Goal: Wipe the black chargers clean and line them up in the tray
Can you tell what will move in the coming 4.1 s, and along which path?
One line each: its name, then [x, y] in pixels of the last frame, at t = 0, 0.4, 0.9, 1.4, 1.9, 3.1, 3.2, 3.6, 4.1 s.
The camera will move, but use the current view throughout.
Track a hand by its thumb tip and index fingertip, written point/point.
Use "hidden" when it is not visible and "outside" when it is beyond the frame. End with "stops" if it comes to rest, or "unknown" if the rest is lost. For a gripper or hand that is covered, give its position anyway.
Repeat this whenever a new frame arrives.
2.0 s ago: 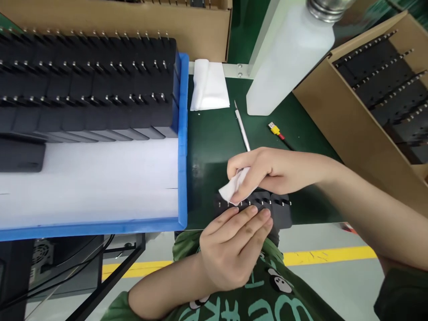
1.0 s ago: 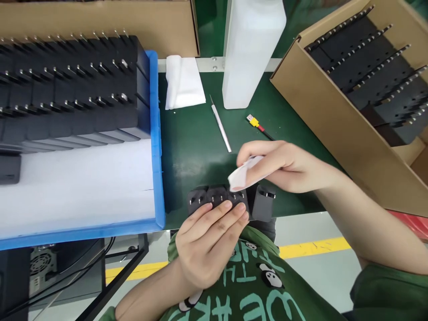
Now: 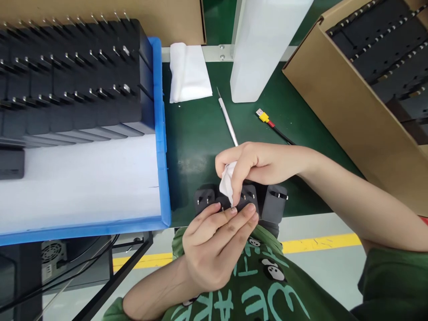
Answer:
white wiping cloth: [228, 181] [231, 176] [227, 182] [229, 186] [263, 137] [280, 205] [280, 206] [277, 205] [309, 200]
left hand: [244, 217]/[255, 218] [241, 219]/[254, 218] [237, 229]/[255, 219] [237, 227]/[256, 217] [240, 231]/[257, 220] [255, 240]/[264, 234] [246, 238]/[242, 206] [233, 220]/[231, 182] [241, 241]/[247, 233]
right hand: [238, 174]/[238, 206] [240, 168]/[242, 202] [236, 172]/[242, 203] [239, 173]/[243, 205] [274, 144]/[275, 169] [292, 221]/[268, 212] [291, 220]/[268, 211] [287, 233]/[260, 208] [312, 211]/[305, 212]

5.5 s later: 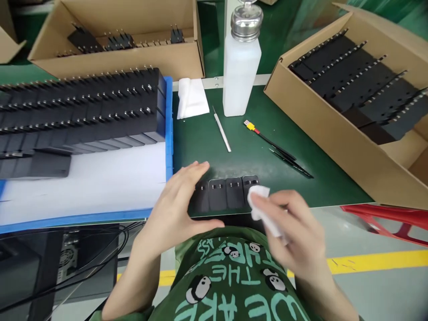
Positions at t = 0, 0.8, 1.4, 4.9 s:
white wiping cloth: [261, 205] [217, 205] [280, 202] hidden
left hand: [220, 220]/[207, 166] [212, 199]/[210, 167] [218, 207]/[217, 167] [219, 203]/[214, 179]
right hand: [268, 214]/[250, 196] [223, 207]/[214, 189] [279, 208]/[272, 193] unknown

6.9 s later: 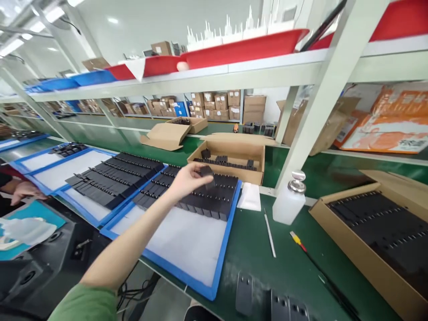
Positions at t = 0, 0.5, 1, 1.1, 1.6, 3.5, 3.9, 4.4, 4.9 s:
white wiping cloth: hidden hidden outside outside outside [279, 308] outside outside outside
black charger: [207, 176] [244, 157] hidden hidden hidden hidden hidden hidden hidden
group of black chargers: [280, 305] [280, 305] [280, 305] [280, 305] [280, 309] [248, 298] [247, 285] [254, 277] [251, 281]
left hand: [212, 176]/[206, 169] [257, 136]/[252, 134] [261, 158]/[255, 147] [263, 186]/[259, 161] outside/[263, 260] [236, 247]/[256, 277] [234, 238]/[257, 267] [239, 238]/[262, 264] [238, 238]/[262, 265]

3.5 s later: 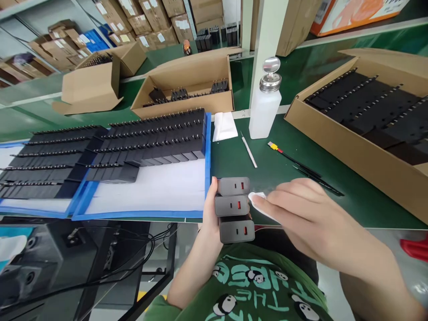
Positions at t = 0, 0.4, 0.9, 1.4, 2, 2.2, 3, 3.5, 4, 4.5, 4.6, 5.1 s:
white wiping cloth: [259, 202] [263, 217] [247, 228] [273, 220] [275, 196] [265, 189] stops
group of black chargers: [233, 207] [230, 199] [235, 191] [233, 194] [228, 198] [224, 208] [251, 206] [237, 206] [235, 211] [310, 231] [384, 224] outside
left hand: [214, 175]/[238, 190] [209, 168]/[237, 182] [215, 166]/[241, 178] [213, 167]/[241, 178] [205, 168]/[237, 178] [193, 175]/[231, 182] [257, 217]/[251, 187] [224, 221]/[225, 183] [224, 219]/[226, 192] [284, 232]/[297, 198] [343, 220]/[378, 187] outside
right hand: [266, 219]/[244, 212] [271, 241]/[247, 225] [270, 246]/[245, 228] [271, 236]/[251, 230] [287, 203]/[270, 190] [275, 211]/[277, 187] [276, 230]/[284, 199] [243, 224]/[240, 186] [240, 225]/[240, 197] [309, 268]/[326, 211] [378, 260]/[409, 211] outside

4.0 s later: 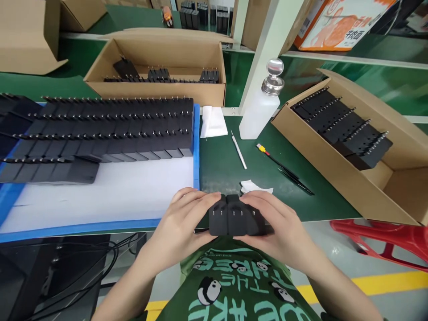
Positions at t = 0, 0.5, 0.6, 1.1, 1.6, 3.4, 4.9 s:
group of black chargers: [233, 218] [311, 237] [362, 225] outside [358, 161] hidden hidden
row of black chargers: [48, 170] hidden hidden hidden hidden [27, 177] [273, 193]
left hand: [220, 225]/[226, 198] [287, 238]/[303, 207] [331, 223]/[359, 196] [399, 160]/[382, 141] [341, 136]/[329, 126] [31, 160]/outside [252, 205]/[259, 184]
right hand: [238, 231]/[240, 203] [310, 271]/[324, 217] [356, 255]/[376, 214] outside [376, 186]/[359, 160] unknown

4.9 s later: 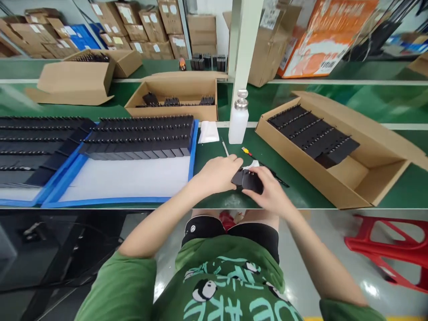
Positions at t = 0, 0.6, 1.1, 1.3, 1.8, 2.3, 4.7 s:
white wiping cloth: [253, 165] [248, 161] [239, 191] [227, 193] [228, 191] [276, 199] [242, 192]
row of black chargers: [243, 178] [222, 186] [226, 189] [225, 188] [226, 189] [225, 188] [222, 189]
left hand: [229, 188]/[234, 172] [214, 202]/[211, 170] [218, 200]/[222, 176] [217, 198]/[223, 179] [216, 198]/[222, 179] [220, 193]/[222, 178] [205, 196]/[210, 178]
right hand: [242, 192]/[244, 174] [255, 177]/[252, 162] [248, 207]/[242, 204] [230, 206]/[225, 205] [236, 209]/[229, 207] [290, 209]/[273, 200] [249, 209]/[243, 205]

